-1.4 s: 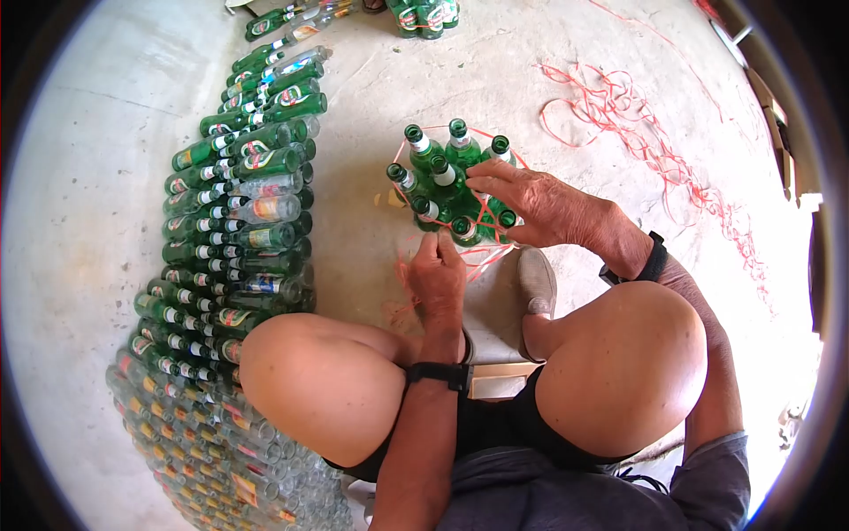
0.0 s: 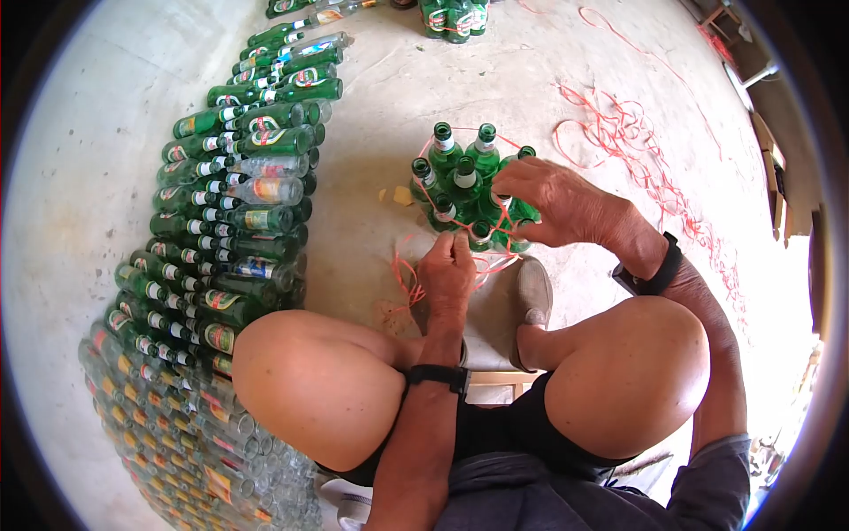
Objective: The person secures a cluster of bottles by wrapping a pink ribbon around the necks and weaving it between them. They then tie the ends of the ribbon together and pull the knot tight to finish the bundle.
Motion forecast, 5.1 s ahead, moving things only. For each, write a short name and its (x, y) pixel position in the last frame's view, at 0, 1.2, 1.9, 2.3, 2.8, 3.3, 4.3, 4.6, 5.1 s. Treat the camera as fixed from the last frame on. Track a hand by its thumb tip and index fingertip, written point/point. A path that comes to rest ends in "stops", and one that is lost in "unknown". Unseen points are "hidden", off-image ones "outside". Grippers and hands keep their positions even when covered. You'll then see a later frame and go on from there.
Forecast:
pink plastic ribbon: (464, 232) (451, 223) (454, 222) (457, 221) (459, 234) (457, 246) (474, 215) (479, 211) (481, 209)
left hand: (461, 232)/(457, 251) (460, 218)/(458, 238) (464, 220)/(463, 237) (467, 221)/(462, 236) (463, 235)/(450, 255) (446, 263)/(439, 276) (468, 219)/(473, 219) (473, 211)/(475, 219) (474, 210)/(477, 216)
right hand: (518, 215)/(504, 199) (480, 220)/(477, 221) (470, 219)/(477, 213) (478, 216)/(486, 212) (478, 215)/(487, 210) (477, 209)/(486, 208) (503, 195)/(511, 192) (507, 191)/(515, 186) (514, 182)/(519, 184)

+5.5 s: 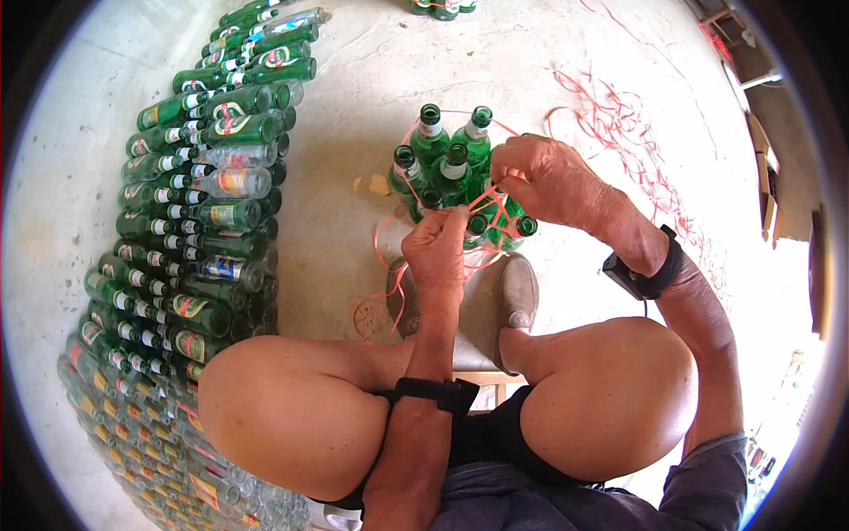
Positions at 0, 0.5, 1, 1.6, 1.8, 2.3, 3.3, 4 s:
right hand: (510, 178)/(510, 178) (513, 174)/(514, 172) (516, 168)/(517, 171) (513, 166)/(514, 171) (512, 164)/(512, 172) (512, 160)/(512, 173) (522, 184)/(508, 175) (505, 195)/(498, 175)

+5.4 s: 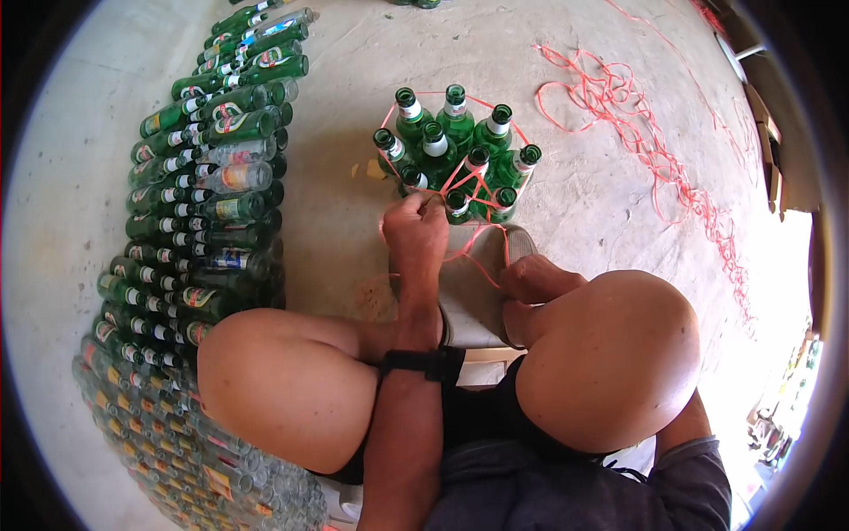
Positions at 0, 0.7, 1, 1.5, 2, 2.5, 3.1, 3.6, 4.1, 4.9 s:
left hand: (432, 200)/(434, 199) (434, 200)/(437, 197) (434, 200)/(436, 197) (434, 200)/(436, 198) (432, 200)/(430, 197) (424, 202)/(420, 197) (429, 202)/(427, 196) (431, 202)/(429, 194) (456, 197)/(452, 191) (443, 199)/(441, 194)
right hand: (508, 292)/(504, 290) (508, 312)/(517, 316) (499, 265)/(504, 268) (505, 307)/(495, 306) (501, 321)/(498, 321) (532, 219)/(531, 212) (485, 204)/(464, 168) (494, 193)/(465, 160) (516, 166)/(480, 150) (476, 201)/(470, 172)

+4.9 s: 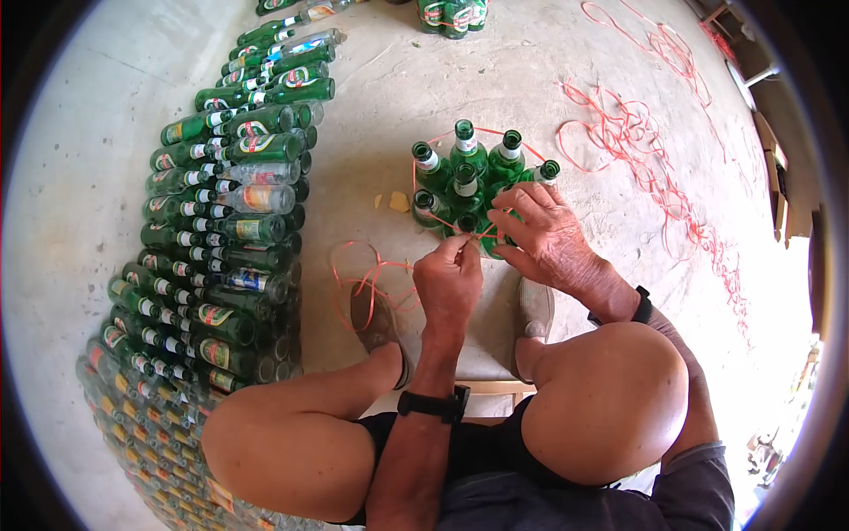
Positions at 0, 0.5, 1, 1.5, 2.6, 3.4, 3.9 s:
pink plastic ribbon: (471, 236) (463, 238) (459, 243) (458, 244) (475, 214) (455, 218) (446, 219)
left hand: (471, 242)/(468, 237) (462, 244)/(461, 238) (456, 247)/(453, 243) (454, 249)/(450, 243) (470, 199)/(472, 203) (446, 211)/(451, 207) (439, 221)/(438, 212)
right hand: (504, 249)/(501, 221) (506, 241)/(498, 220) (507, 244)/(498, 223) (508, 242)/(513, 198) stops

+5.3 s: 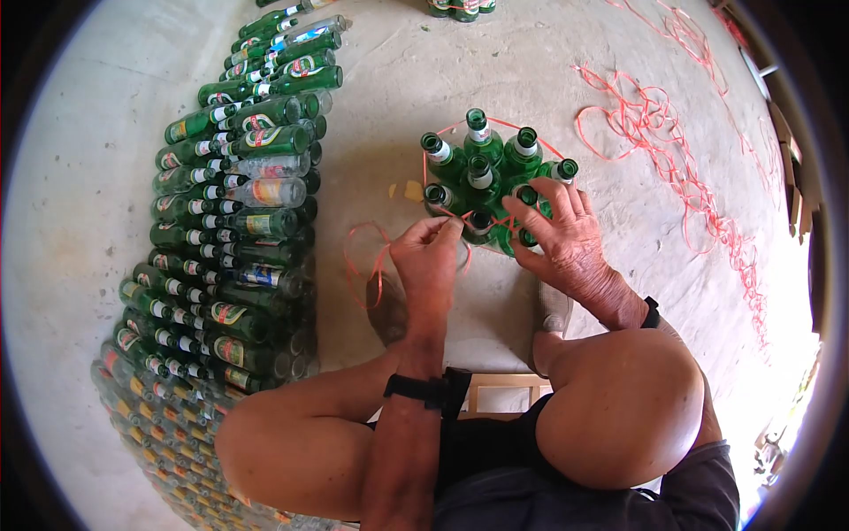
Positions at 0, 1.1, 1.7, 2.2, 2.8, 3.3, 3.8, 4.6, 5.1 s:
left hand: (456, 217)/(453, 221) (454, 223)/(456, 222) (456, 223)/(458, 221) (458, 214)/(458, 214) (462, 207)/(461, 218) (459, 202)/(461, 217) (461, 199)/(462, 221) (460, 204)/(464, 214) (457, 206)/(463, 214)
right hand: (526, 235)/(517, 201) (519, 239)/(504, 220) (517, 239)/(505, 222) (494, 207)/(483, 204) (476, 219)/(459, 217) (488, 211)/(461, 205) (474, 205)/(467, 199) (479, 174)/(493, 172) (472, 168)/(494, 156)

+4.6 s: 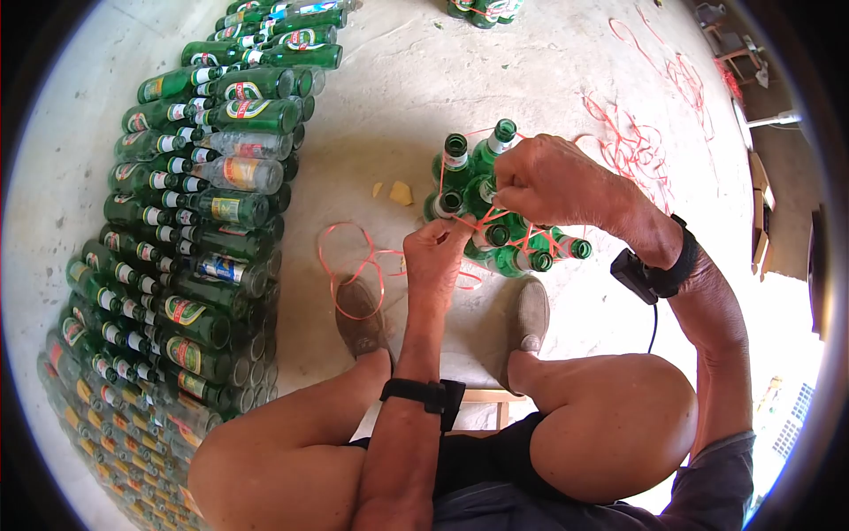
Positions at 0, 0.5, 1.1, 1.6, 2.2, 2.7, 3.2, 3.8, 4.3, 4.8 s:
pink plastic ribbon: (476, 227) (477, 226) (478, 225) (480, 223) (480, 224) (480, 222) (481, 221) (466, 224) (449, 235) (445, 235)
left hand: (471, 218)/(471, 229) (468, 220)/(472, 230) (468, 220)/(474, 235) (472, 217)/(476, 228) (473, 219)/(478, 227) (472, 217)/(475, 228) (475, 217)/(479, 225) (445, 229)/(447, 237) (428, 242)/(431, 252) (435, 245)/(434, 252)
right hand: (509, 193)/(521, 193) (500, 185)/(523, 176) (497, 170)/(518, 163) (493, 164)/(512, 162) (489, 159)/(509, 157) (499, 156)/(512, 161) (512, 157)/(513, 164) (510, 163)/(510, 171) (515, 159)/(518, 153) (494, 247)/(499, 231)

